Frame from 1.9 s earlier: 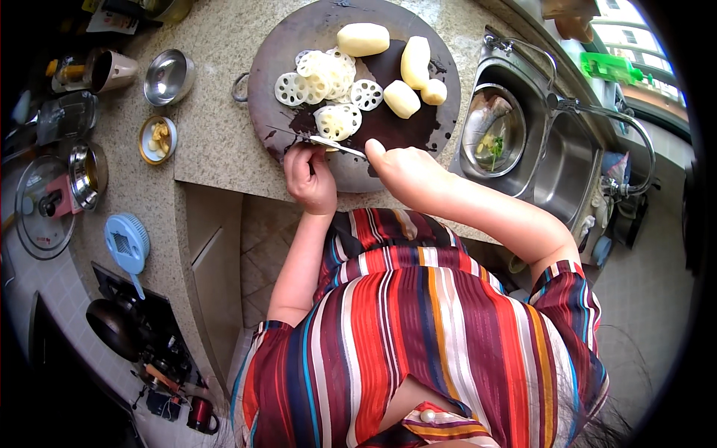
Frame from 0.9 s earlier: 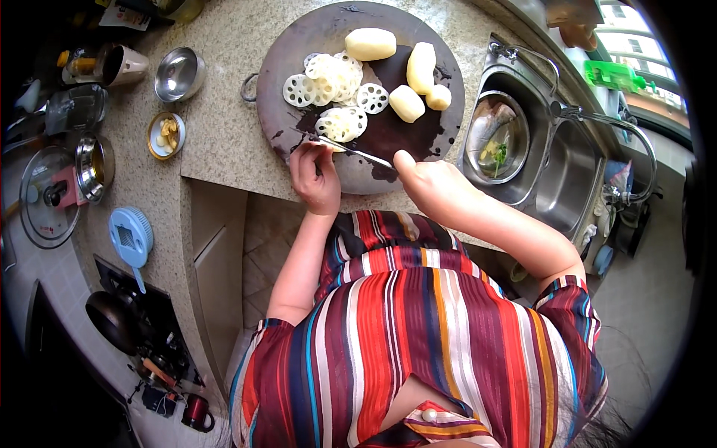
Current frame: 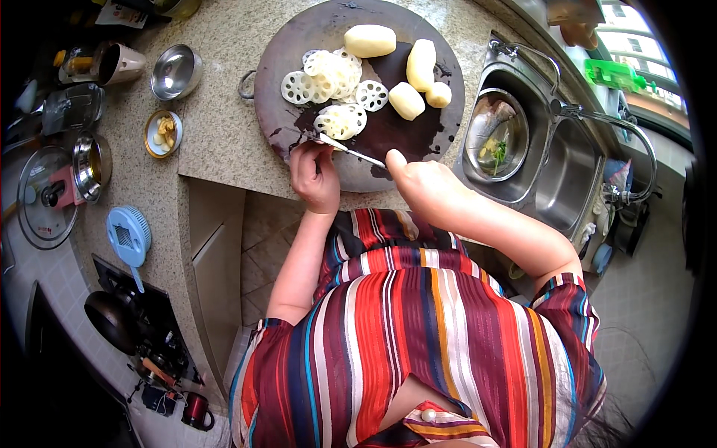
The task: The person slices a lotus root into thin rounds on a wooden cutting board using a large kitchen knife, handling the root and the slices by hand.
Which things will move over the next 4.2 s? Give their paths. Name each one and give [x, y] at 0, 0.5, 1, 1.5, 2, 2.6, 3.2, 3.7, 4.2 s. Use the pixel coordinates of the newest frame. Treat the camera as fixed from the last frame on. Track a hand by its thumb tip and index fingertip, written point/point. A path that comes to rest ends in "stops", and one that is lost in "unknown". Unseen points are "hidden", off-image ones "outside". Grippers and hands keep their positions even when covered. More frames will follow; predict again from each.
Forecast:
large dark kitchen knife: [352, 152] [351, 154] [347, 148] [339, 145] [323, 135] [309, 125] [379, 100] [381, 124] [394, 121]
small lotus root end piece: [328, 146] [326, 145] [328, 143] [327, 143] [329, 145] [323, 142] [337, 108] hidden hidden
pile of thin lotus root slices: [334, 90] [334, 90] [334, 90] [334, 90] [334, 90] [334, 90] [334, 90] [341, 75] [340, 79]
left hand: [325, 148]/[323, 146] [322, 148]/[317, 146] [319, 143]/[317, 143] [317, 142]/[315, 142] [322, 145]/[318, 146] [327, 144]/[318, 141] [340, 115]/[329, 105] [287, 95]/[285, 90] [377, 124]/[379, 115]
right hand: [409, 185]/[407, 172] [411, 194]/[405, 174] [405, 183]/[403, 170] [403, 180]/[397, 167] [384, 167]/[382, 158] [358, 154]/[361, 140] [409, 149]/[418, 138] [424, 161]/[437, 140] [427, 155]/[438, 141]

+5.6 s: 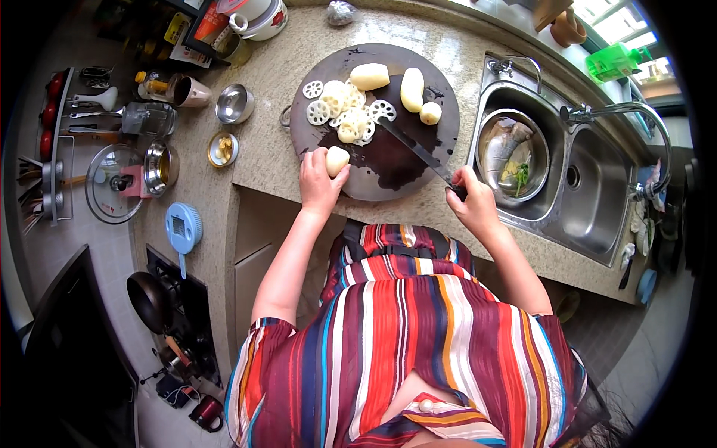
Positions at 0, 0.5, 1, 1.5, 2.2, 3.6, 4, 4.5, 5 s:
large dark kitchen knife: [414, 147] [381, 154] [375, 158] [372, 162] [356, 155] [349, 153] [359, 164] [354, 159] [344, 155]
left hand: [345, 168]/[329, 153] [348, 170]/[328, 153] [347, 171]/[343, 157] [339, 179]/[343, 158] [337, 182]/[340, 162] [340, 180]/[341, 162] stops
right hand: [450, 190]/[459, 179] [420, 175]/[424, 163] [422, 180]/[426, 168] [417, 182]/[418, 171] [407, 179]/[402, 170] [399, 178]/[394, 168] [415, 186]/[407, 175] [401, 181]/[396, 171] [393, 176]/[389, 167]

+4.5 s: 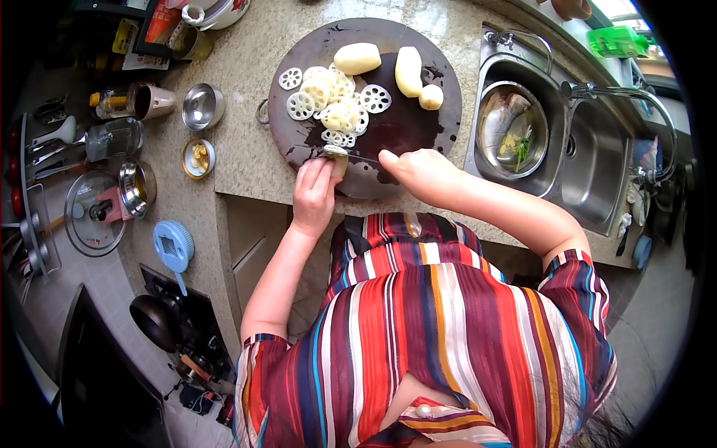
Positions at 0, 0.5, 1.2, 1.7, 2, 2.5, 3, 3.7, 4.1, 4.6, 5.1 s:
large dark kitchen knife: [348, 156] [336, 151] [334, 151] [351, 165] [332, 150] [346, 165] [340, 159] [334, 158] [341, 165] [338, 164] [328, 155]
right hand: [403, 175]/[397, 166] [393, 169]/[388, 160] [388, 171]/[383, 161] [411, 184]/[404, 173] [384, 167]/[379, 158] [406, 184]/[400, 174] [394, 176]/[387, 166] [384, 173]/[379, 164] [396, 183]/[389, 173] [393, 180]/[387, 168] [378, 170]/[374, 160]

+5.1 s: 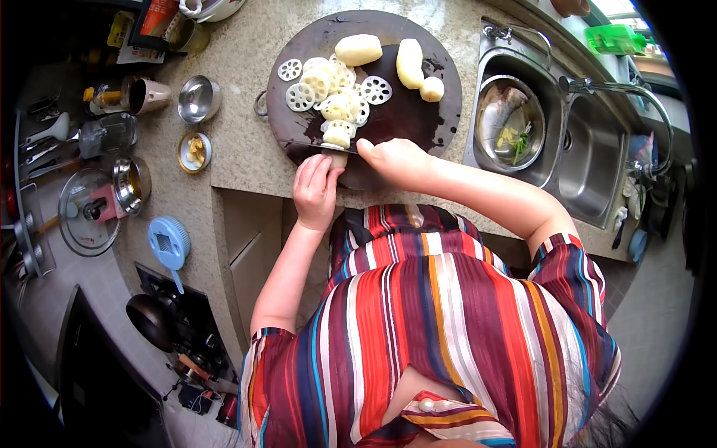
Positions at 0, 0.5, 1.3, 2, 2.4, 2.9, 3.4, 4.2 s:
large dark kitchen knife: [327, 148] [344, 159] [329, 155] [335, 159] [323, 153] [342, 160] [345, 165] [338, 160]
right hand: [377, 162]/[373, 153] [401, 177]/[395, 166] [380, 168]/[376, 158] [388, 172]/[381, 162] [373, 166]/[369, 157] [401, 177]/[393, 166] [405, 183]/[396, 170] [394, 174]/[388, 164]

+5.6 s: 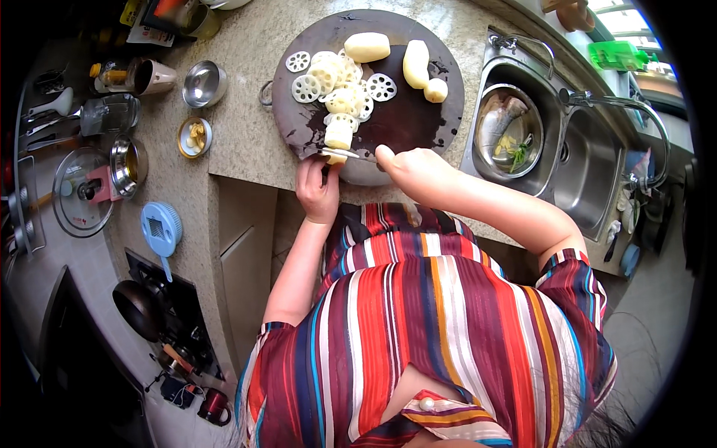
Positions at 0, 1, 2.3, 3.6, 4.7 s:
large dark kitchen knife: [345, 155] [325, 149] [351, 144] [358, 161] [346, 151]
right hand: [399, 173]/[395, 162] [377, 168]/[373, 156] [407, 164]/[408, 154] [428, 184]/[420, 171] [402, 167]/[396, 157]

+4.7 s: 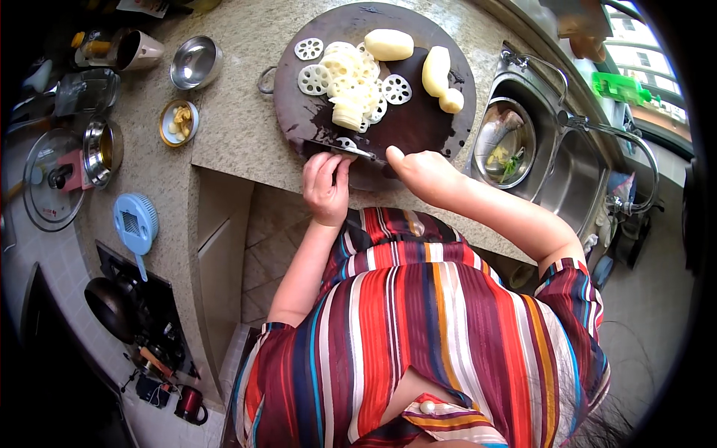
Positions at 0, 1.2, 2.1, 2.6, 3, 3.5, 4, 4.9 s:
large dark kitchen knife: [350, 151] [355, 161] [324, 147] [350, 134] [354, 138] [353, 146] [361, 154] [329, 139]
short peeled lotus root chunk: [343, 157] [336, 163] [339, 158] [341, 150] [331, 148] stops
left hand: [345, 161]/[338, 157] [337, 162]/[330, 156] [342, 162]/[333, 158] [342, 161]/[334, 156] [339, 155]/[323, 140] [334, 151]/[319, 145] stops
right hand: [406, 172]/[402, 162] [426, 189]/[419, 175] [380, 166]/[378, 157] [402, 164]/[402, 152] [403, 170]/[407, 161] [407, 180]/[410, 169] [416, 185]/[417, 175] [383, 169]/[383, 160]

